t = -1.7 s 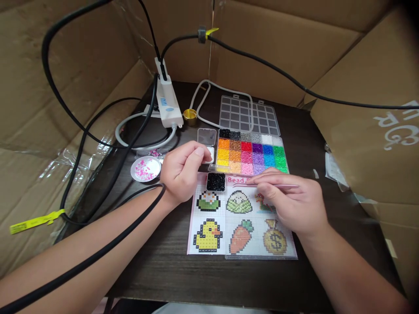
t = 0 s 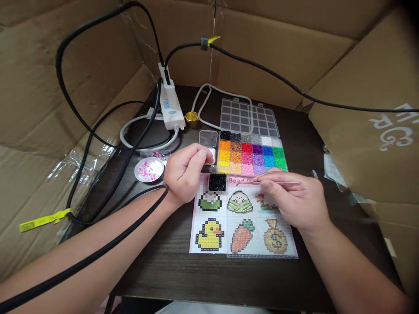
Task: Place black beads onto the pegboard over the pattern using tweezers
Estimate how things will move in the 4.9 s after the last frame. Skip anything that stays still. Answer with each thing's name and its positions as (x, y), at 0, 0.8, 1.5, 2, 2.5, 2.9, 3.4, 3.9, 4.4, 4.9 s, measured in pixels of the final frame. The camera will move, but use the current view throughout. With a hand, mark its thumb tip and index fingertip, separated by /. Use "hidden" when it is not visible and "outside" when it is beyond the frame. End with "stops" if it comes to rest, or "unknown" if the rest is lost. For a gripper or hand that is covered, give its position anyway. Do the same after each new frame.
pink metal tweezers: (273, 182) (273, 185) (272, 185) (256, 186) (254, 185) (254, 185) (254, 186) (272, 182) (292, 190) (278, 191)
right hand: (260, 182)/(256, 182) (262, 186)/(258, 189) (264, 185)/(259, 187) (247, 185)/(241, 185) (244, 185)/(239, 185) (245, 184)/(240, 184) (244, 186)/(239, 186) (260, 179)/(257, 178) (286, 188)/(281, 186) (273, 188)/(265, 190)

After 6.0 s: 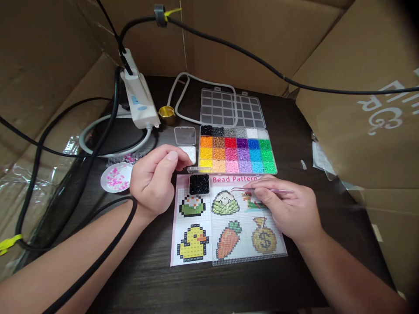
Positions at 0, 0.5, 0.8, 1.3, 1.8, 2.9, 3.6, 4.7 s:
pink metal tweezers: (262, 190) (262, 188) (262, 189) (272, 182) (236, 186) (230, 187) (274, 187) (261, 195)
right hand: (255, 188)/(249, 189) (256, 185)/(249, 187) (255, 186)/(250, 187) (266, 180)/(261, 181) (228, 186)/(220, 186) (222, 186)/(217, 186) (266, 186)/(262, 183) (254, 192)/(247, 193)

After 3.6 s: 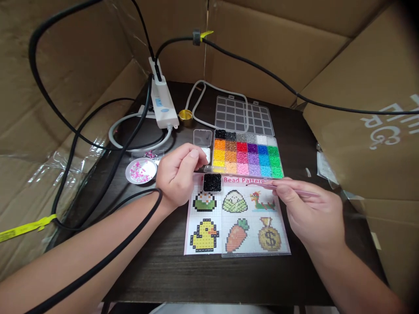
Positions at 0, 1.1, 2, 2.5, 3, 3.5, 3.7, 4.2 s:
pink metal tweezers: (284, 188) (271, 194) (264, 187) (242, 184) (240, 184) (240, 185) (242, 184) (284, 193)
right hand: (277, 186)/(273, 183) (264, 192)/(258, 191) (254, 185)/(248, 185) (235, 184)/(227, 182) (234, 185)/(228, 183) (232, 184)/(226, 182) (234, 183)/(228, 182) (277, 192)/(273, 190)

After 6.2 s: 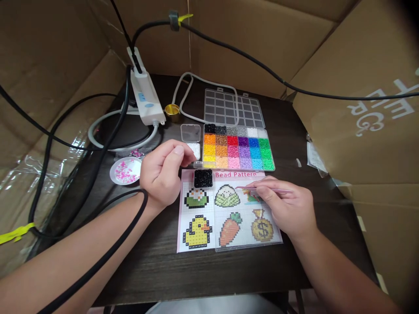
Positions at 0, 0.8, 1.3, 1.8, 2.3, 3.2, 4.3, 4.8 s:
pink metal tweezers: (264, 188) (263, 189) (269, 186) (234, 181) (231, 180) (234, 181) (233, 181) (246, 179)
right hand: (257, 187)/(250, 188) (256, 187)/(249, 189) (261, 183)/(255, 185) (228, 180)/(223, 180) (225, 180)/(219, 178) (227, 180)/(222, 178) (226, 180)/(221, 178) (239, 176)/(235, 175)

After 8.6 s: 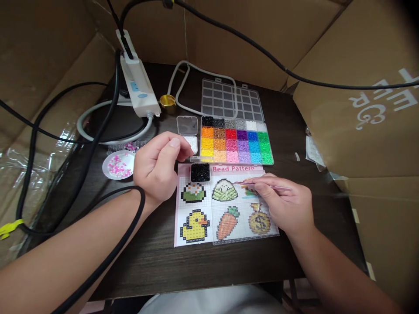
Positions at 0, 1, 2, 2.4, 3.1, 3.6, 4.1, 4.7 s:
left hand: (179, 141)/(191, 153) (178, 140)/(192, 145) (178, 141)/(190, 145) (178, 138)/(191, 145) stops

